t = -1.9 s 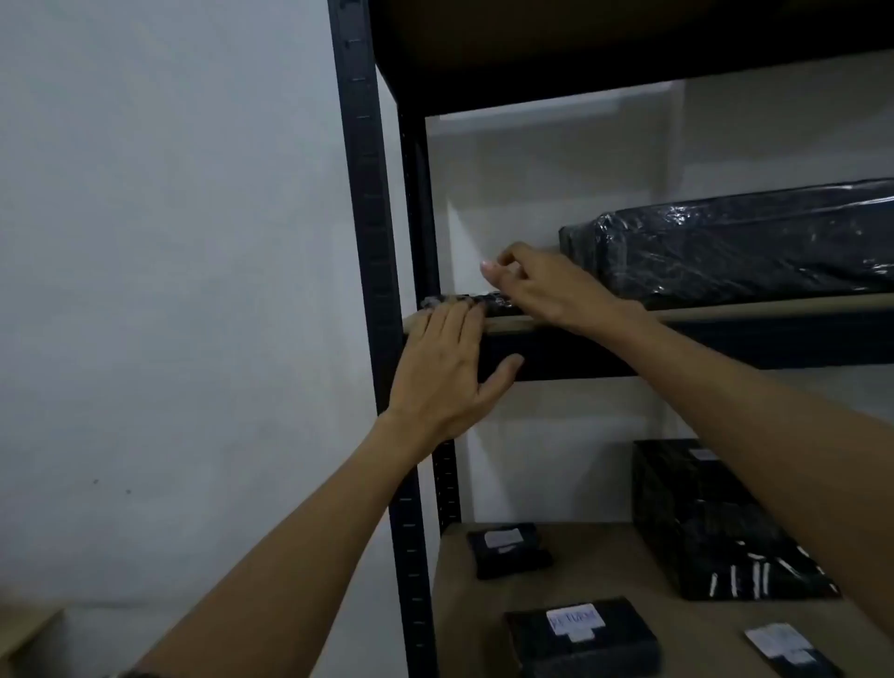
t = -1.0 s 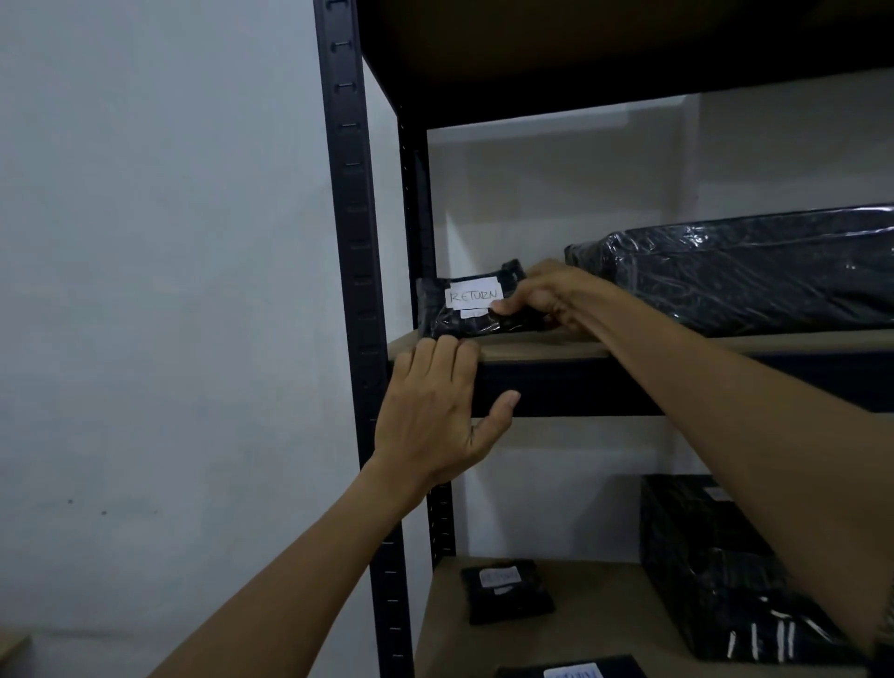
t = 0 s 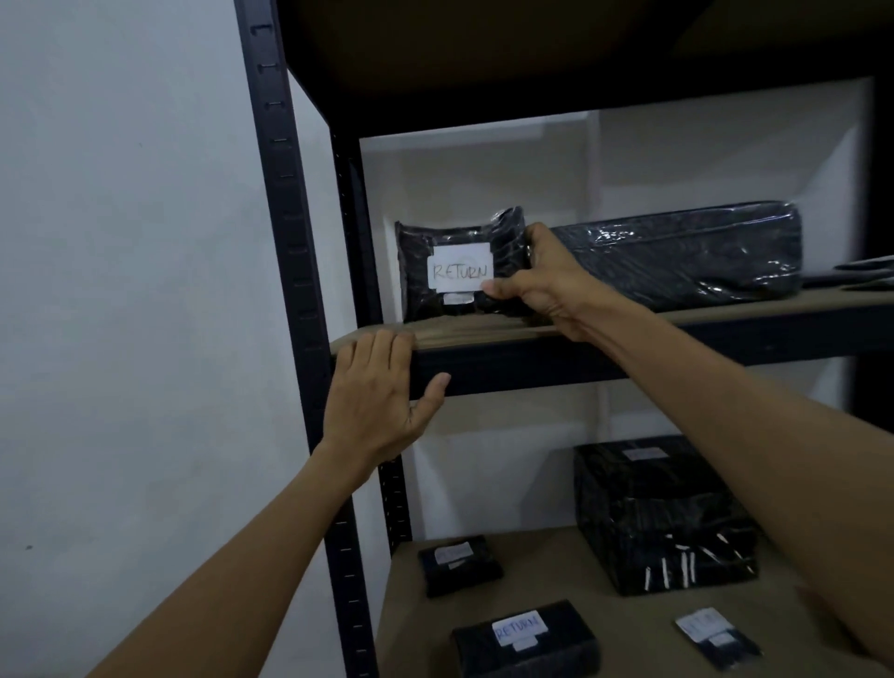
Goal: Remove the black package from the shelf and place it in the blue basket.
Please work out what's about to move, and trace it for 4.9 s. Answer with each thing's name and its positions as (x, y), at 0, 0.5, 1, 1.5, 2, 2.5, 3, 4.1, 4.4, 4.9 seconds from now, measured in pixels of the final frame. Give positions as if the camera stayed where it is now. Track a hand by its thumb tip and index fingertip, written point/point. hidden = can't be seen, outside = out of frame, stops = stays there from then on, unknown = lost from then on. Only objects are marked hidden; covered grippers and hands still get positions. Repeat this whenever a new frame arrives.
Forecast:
puffy black RETURN package: (462, 267) (745, 321) outside hidden outside outside outside outside outside outside
left hand: (441, 367)/(405, 346) (546, 459)/(481, 375) outside/(869, 677) outside outside outside outside outside outside outside
right hand: (483, 294)/(504, 247) (768, 348)/(793, 281) outside unknown

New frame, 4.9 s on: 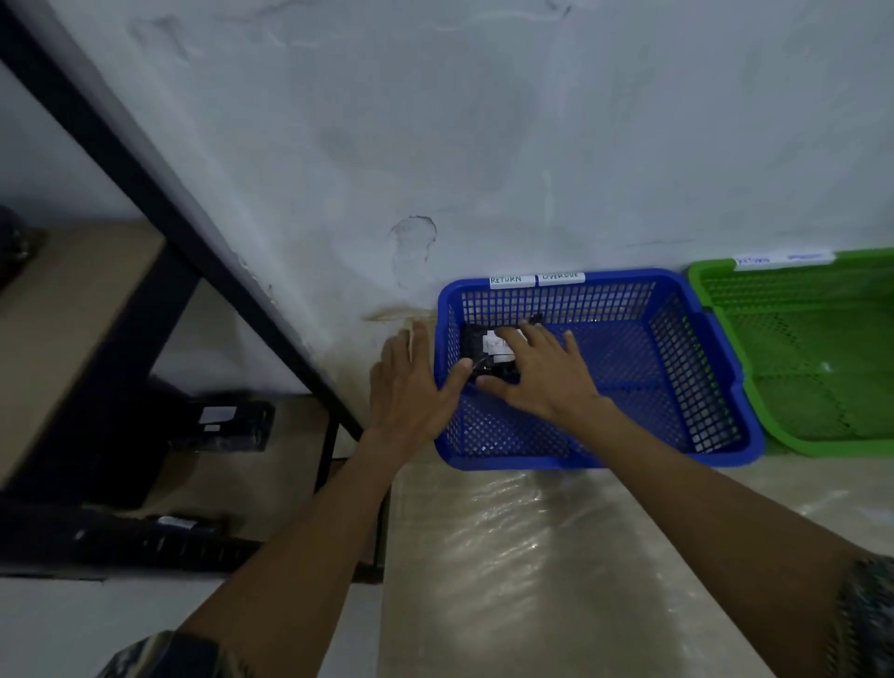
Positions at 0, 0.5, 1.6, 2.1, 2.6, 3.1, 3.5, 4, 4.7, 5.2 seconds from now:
left hand: (463, 357)/(414, 316) (316, 493)/(236, 383) unknown
right hand: (479, 375)/(499, 323) (392, 538)/(432, 400) unknown

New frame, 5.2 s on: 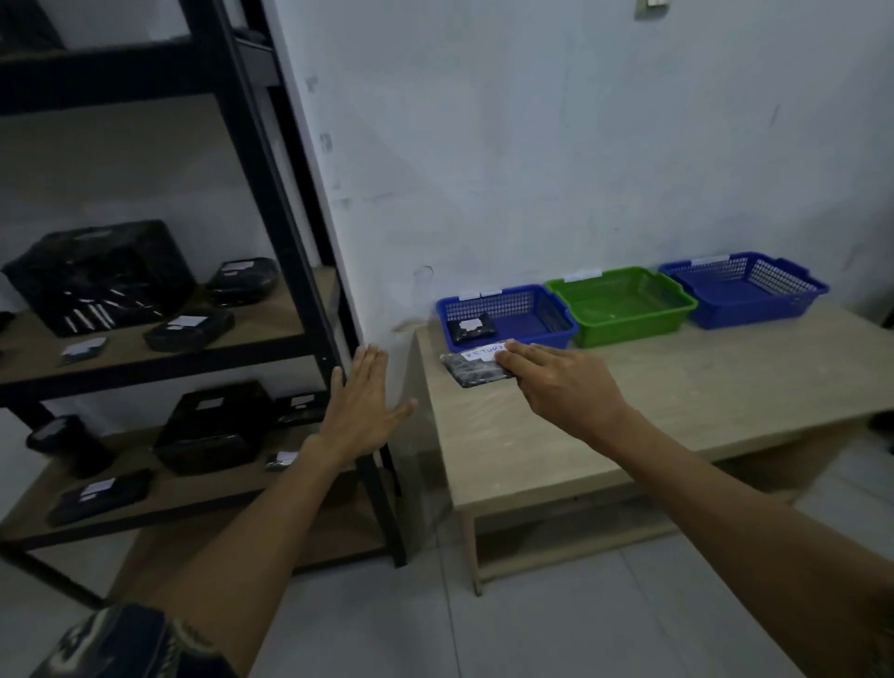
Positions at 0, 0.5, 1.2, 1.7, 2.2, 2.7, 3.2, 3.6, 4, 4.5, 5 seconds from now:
small flat black package: (479, 363) (534, 336) (521, 316) (512, 324) (509, 325) (508, 322) (515, 299) hidden hidden hidden hidden
left hand: (415, 394)/(379, 342) (479, 358)/(449, 325) (477, 335)/(451, 319) (466, 339)/(443, 315) (468, 344)/(445, 315) (468, 343)/(446, 314) (471, 319)/(441, 302) (428, 318)/(396, 279) (312, 292)/(253, 229) (35, 284)/outside outside
right hand: (522, 369)/(504, 353) (570, 342)/(554, 327) (547, 326)/(534, 316) (529, 320)/(517, 317) (513, 332)/(512, 323) (511, 336)/(507, 313) (503, 323)/(500, 299) (478, 316)/(474, 277) (388, 295)/(372, 237) (158, 279)/(142, 181) outside

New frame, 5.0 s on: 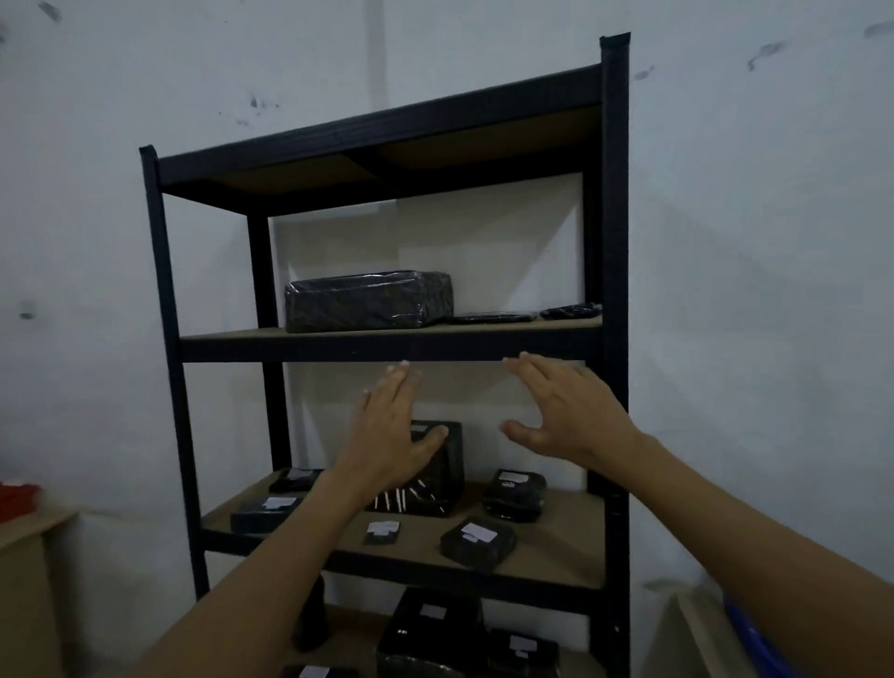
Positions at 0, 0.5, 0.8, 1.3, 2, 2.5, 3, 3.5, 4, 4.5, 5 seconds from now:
wide flat black package: (490, 319) (490, 319) (490, 319) (483, 322) (499, 338) (515, 386) (624, 523) outside outside outside (832, 653)
left hand: (445, 422)/(418, 362) (461, 349)/(439, 312) (460, 348)/(433, 334) (459, 350)/(431, 332) (452, 350)/(420, 338) (441, 377)/(419, 324) (529, 485)/(514, 425) outside/(727, 601) outside/(778, 610) outside/(768, 609) outside/(750, 606)
right hand: (497, 419)/(503, 349) (470, 323)/(479, 287) (463, 322)/(482, 293) (462, 322)/(484, 317) (516, 342)/(499, 326) (526, 395)/(517, 375) (661, 550)/(638, 519) outside outside outside (877, 659)/(845, 641)

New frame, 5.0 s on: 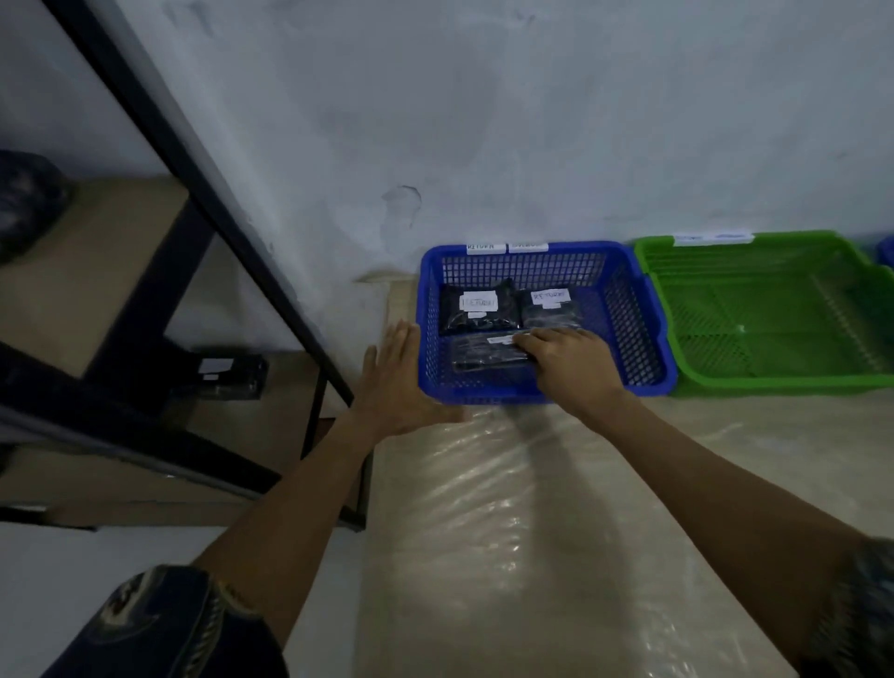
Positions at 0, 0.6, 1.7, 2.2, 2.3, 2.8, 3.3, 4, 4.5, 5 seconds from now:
wide flat black package: (508, 351) (491, 360) (492, 360) (485, 358) stops
left hand: (472, 415)/(422, 319) (475, 393)/(420, 318) (474, 395)/(419, 317) (468, 396)/(416, 316) (462, 399)/(410, 315) (197, 621)/(119, 424) unknown
right hand: (543, 361)/(521, 342) (506, 384)/(493, 351) (503, 376)/(493, 339) (497, 373)/(498, 344) (494, 378)/(496, 348) (343, 541)/(364, 445) unknown

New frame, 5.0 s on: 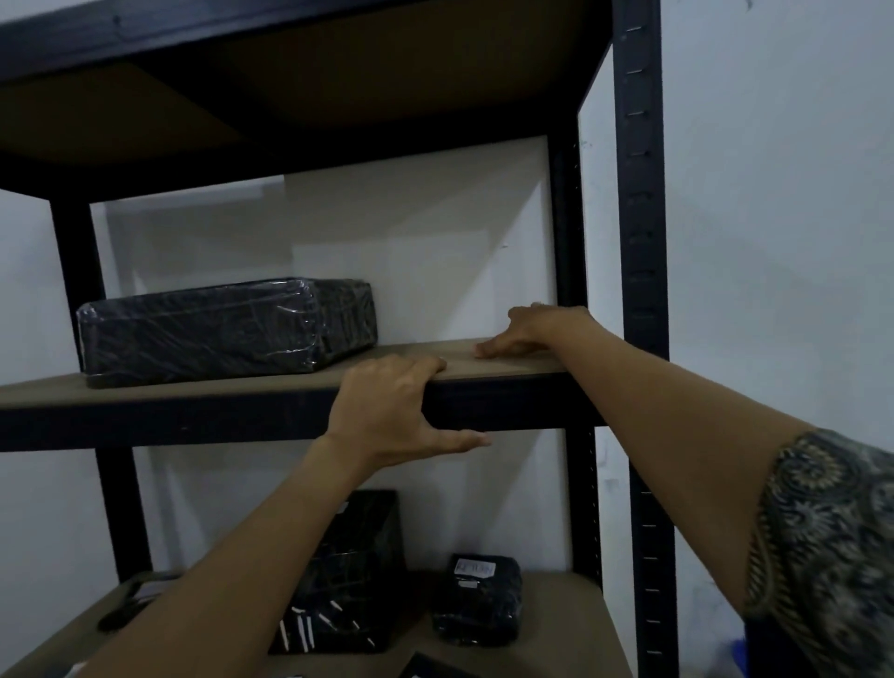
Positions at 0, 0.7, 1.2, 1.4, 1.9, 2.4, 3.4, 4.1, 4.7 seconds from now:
small black RETURN pouch: (522, 341) (499, 352) (517, 367) (539, 404) outside outside outside outside outside
left hand: (486, 432)/(439, 367) (455, 430)/(406, 380) (454, 429)/(406, 376) (453, 427)/(402, 375) (641, 600)/(547, 472) outside outside outside outside
right hand: (475, 354)/(515, 320) (458, 387)/(496, 337) (555, 397)/(521, 360) (581, 426)/(542, 397) outside outside outside outside outside

